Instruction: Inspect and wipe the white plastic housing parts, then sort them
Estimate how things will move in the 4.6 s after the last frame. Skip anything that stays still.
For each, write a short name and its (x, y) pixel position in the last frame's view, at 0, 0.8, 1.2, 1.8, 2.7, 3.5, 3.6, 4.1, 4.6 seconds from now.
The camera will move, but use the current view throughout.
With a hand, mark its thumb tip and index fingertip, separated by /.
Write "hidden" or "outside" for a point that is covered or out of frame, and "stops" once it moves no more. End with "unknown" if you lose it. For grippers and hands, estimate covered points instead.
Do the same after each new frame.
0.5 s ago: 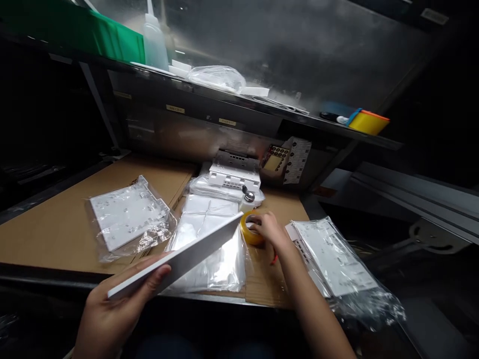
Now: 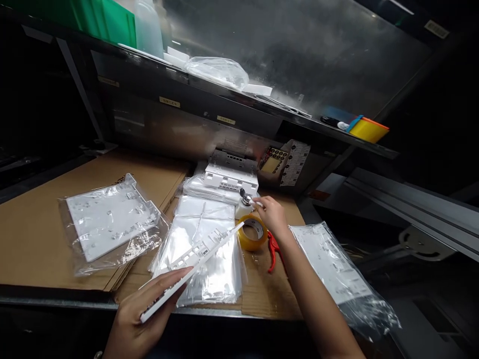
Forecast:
white Huawei plastic housing panel: (196, 267) (193, 247) (194, 247) (195, 266) (183, 275) (236, 277) (238, 284) (215, 265) (212, 263)
small white wiping pad: (253, 202) (247, 199) (189, 269) (229, 245) (282, 220) (319, 252) (326, 262) (303, 261) (176, 342)
left hand: (182, 294)/(188, 276) (178, 273)/(182, 258) (180, 279)/(191, 260) (185, 293)/(198, 278) (166, 297)/(161, 282) (170, 280)/(179, 252) (144, 283)/(196, 264) (179, 246)/(206, 239) (181, 246)/(184, 227)
right hand: (257, 205)/(253, 202) (252, 198)/(248, 200) (200, 276)/(195, 266) (231, 252)/(224, 250) (286, 222)/(283, 217) (325, 255)/(318, 250) (336, 268)/(331, 260) (299, 267)/(301, 260) (190, 349)/(180, 338)

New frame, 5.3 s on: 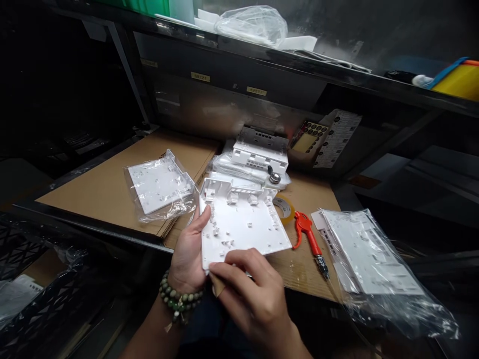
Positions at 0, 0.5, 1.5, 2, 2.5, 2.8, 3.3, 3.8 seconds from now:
white Huawei plastic housing panel: (241, 224) (215, 220) hidden hidden (235, 258) (242, 254) (238, 258) (236, 252)
small white wiping pad: (208, 270) (294, 240) (304, 213) (287, 214) (242, 208) (254, 208) (235, 206) hidden
left hand: (214, 205)/(229, 194) (177, 200)/(195, 201) unknown
right hand: (219, 276)/(211, 265) (302, 248)/(299, 239) (312, 223)/(309, 215) (297, 221)/(292, 214) (254, 219)/(252, 206) (261, 216)/(258, 207) (252, 215)/(246, 203) (284, 203)/(285, 202)

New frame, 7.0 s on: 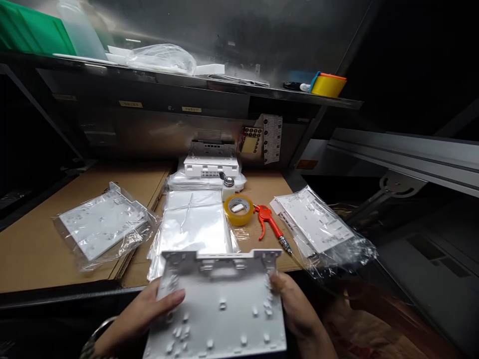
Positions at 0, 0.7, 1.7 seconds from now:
white Huawei plastic housing panel: (219, 304) (297, 266) (197, 304)
left hand: (187, 283)/(193, 288) (208, 255)/(201, 246) (214, 249)/(207, 247)
right hand: (273, 271)/(253, 273) (342, 274)/(327, 264) (241, 259)/(225, 261)

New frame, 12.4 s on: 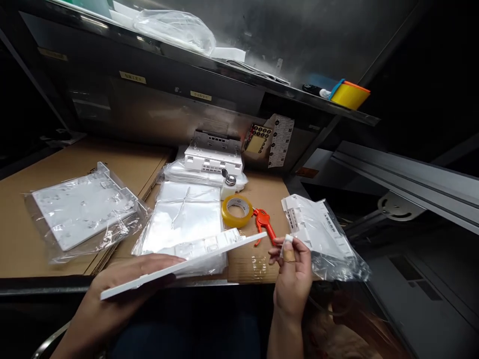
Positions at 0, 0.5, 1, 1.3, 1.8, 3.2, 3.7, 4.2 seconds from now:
white Huawei plastic housing panel: (187, 261) (193, 256) (199, 240) (183, 235) (178, 238) hidden (181, 266) (191, 274)
small white wiping pad: (288, 241) (281, 244) (249, 252) (192, 279) (140, 311) (243, 211) (237, 212) (189, 219)
left hand: (164, 281)/(174, 264) (176, 276)/(186, 264) (111, 248)/(156, 215) (144, 226)/(173, 213) (150, 224)/(183, 207) unknown
right hand: (287, 243)/(286, 240) (278, 251)/(280, 245) (248, 260)/(246, 252) (196, 287)/(191, 274) (154, 313)/(138, 307) (253, 217)/(249, 206) (243, 219)/(241, 210) (205, 223)/(193, 212)

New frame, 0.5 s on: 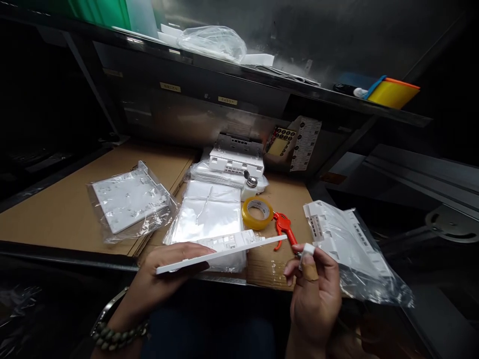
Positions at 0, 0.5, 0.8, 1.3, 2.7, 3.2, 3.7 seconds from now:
white Huawei plastic housing panel: (221, 250) (226, 236) (209, 230) (206, 232) hidden (206, 259) (217, 267)
small white wiping pad: (308, 250) (275, 253) (219, 272) (177, 292) (269, 212) (263, 213) (221, 215)
left hand: (206, 266)/(215, 257) (155, 234)/(188, 209) (177, 218)/(200, 209) (183, 217)/(210, 204) unknown
right hand: (304, 256)/(306, 251) (273, 261)/(271, 253) (223, 279)/(219, 267) (187, 296)/(176, 288) (279, 219)/(276, 208) (269, 220)/(267, 210) (234, 220)/(226, 208)

